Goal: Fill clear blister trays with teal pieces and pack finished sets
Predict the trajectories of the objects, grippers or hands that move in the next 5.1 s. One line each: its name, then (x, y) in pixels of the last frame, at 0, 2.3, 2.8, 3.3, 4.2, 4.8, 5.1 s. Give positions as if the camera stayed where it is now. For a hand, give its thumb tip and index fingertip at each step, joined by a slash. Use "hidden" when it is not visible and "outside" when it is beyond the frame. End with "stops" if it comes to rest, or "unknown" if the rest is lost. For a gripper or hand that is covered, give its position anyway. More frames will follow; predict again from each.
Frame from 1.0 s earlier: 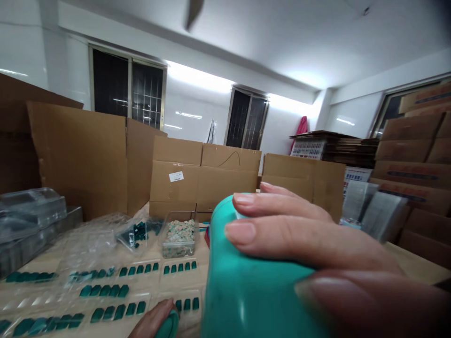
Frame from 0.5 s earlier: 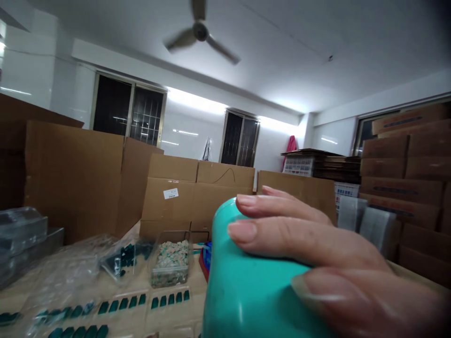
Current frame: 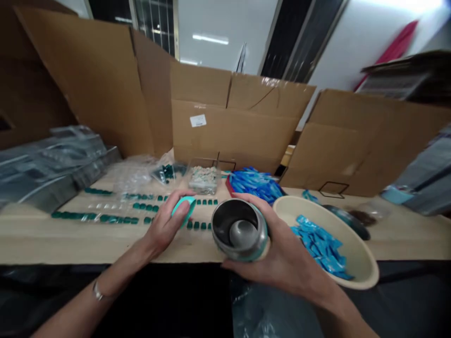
teal steel thermos cup: (241, 230) hidden hidden hidden (335, 201) stops
teal thermos lid: (183, 208) hidden hidden hidden (344, 195) stops
clear plastic blister tray: (106, 206) (106, 206) (106, 206) (105, 214) (140, 227) (196, 213) (197, 213)

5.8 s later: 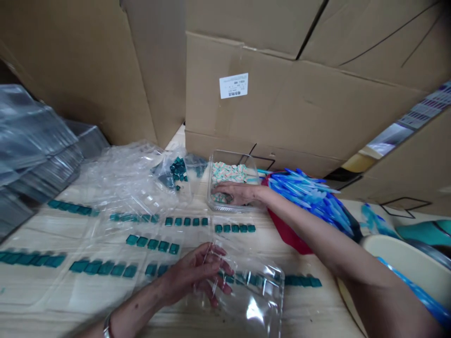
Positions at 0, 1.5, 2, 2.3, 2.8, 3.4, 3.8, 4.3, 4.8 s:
clear plastic blister tray: (245, 293) (239, 307) (238, 306) (237, 308) (236, 308) (233, 312) (234, 309) (238, 306) (237, 306)
left hand: (219, 263)/(225, 256) (218, 274)/(224, 265) (217, 276)/(224, 265) (216, 276)/(224, 265) (216, 277)/(224, 265) (216, 280)/(224, 267) (216, 279)/(224, 266) stops
right hand: (227, 205)/(212, 194) (221, 204)/(211, 189) (220, 194)/(213, 185) (233, 195)/(225, 176) (238, 193)/(230, 175) (237, 196)/(230, 188) (234, 177)/(231, 176) (226, 183)/(230, 184) (228, 181)/(232, 181)

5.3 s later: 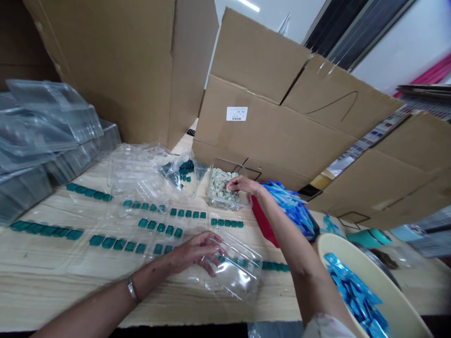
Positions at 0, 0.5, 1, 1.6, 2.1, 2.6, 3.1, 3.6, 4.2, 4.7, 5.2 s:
right hand: (228, 190)/(228, 189) (227, 192)/(226, 190) (226, 193)/(224, 191) (228, 192)/(225, 192) (228, 193)/(225, 193) (223, 188)/(222, 188) (224, 188)/(222, 189) (229, 183)/(225, 183) (232, 183)/(229, 180) (225, 186)/(229, 183) (226, 188)/(227, 186)

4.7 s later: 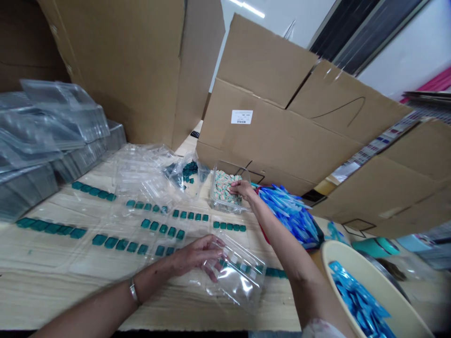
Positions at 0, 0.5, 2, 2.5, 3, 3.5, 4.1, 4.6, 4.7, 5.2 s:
clear plastic blister tray: (237, 271) (236, 271) (237, 270) (235, 268) (227, 245) (224, 249) (224, 250) (223, 249) (223, 249) (227, 246)
small white and green piece: hidden hidden hidden (232, 185) (224, 232) (213, 252) stops
left hand: (221, 252)/(224, 248) (222, 252)/(225, 249) (221, 252)/(224, 248) (220, 247)/(223, 244) (212, 229)/(221, 230) (211, 232)/(220, 233) stops
right hand: (228, 189)/(232, 186) (229, 190)/(230, 188) (230, 188)/(226, 186) (230, 187)/(229, 186) (231, 234)/(226, 227) (217, 249)/(207, 250) (216, 253)/(214, 246) stops

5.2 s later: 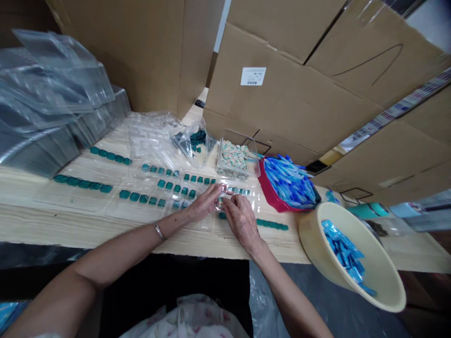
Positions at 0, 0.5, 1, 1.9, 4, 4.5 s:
clear plastic blister tray: (235, 199) (235, 201) (238, 203) (240, 214) stops
blue plastic stick: hidden hidden hidden (285, 177) (239, 194) (240, 194)
left hand: (221, 189)/(229, 188) (222, 189)/(229, 190) (224, 191)/(231, 191) (225, 193)/(229, 191) (228, 202)/(232, 196) (229, 202)/(232, 197)
right hand: (226, 206)/(221, 200) (225, 208)/(221, 201) (238, 183)/(237, 184) (283, 178)/(280, 176) unknown

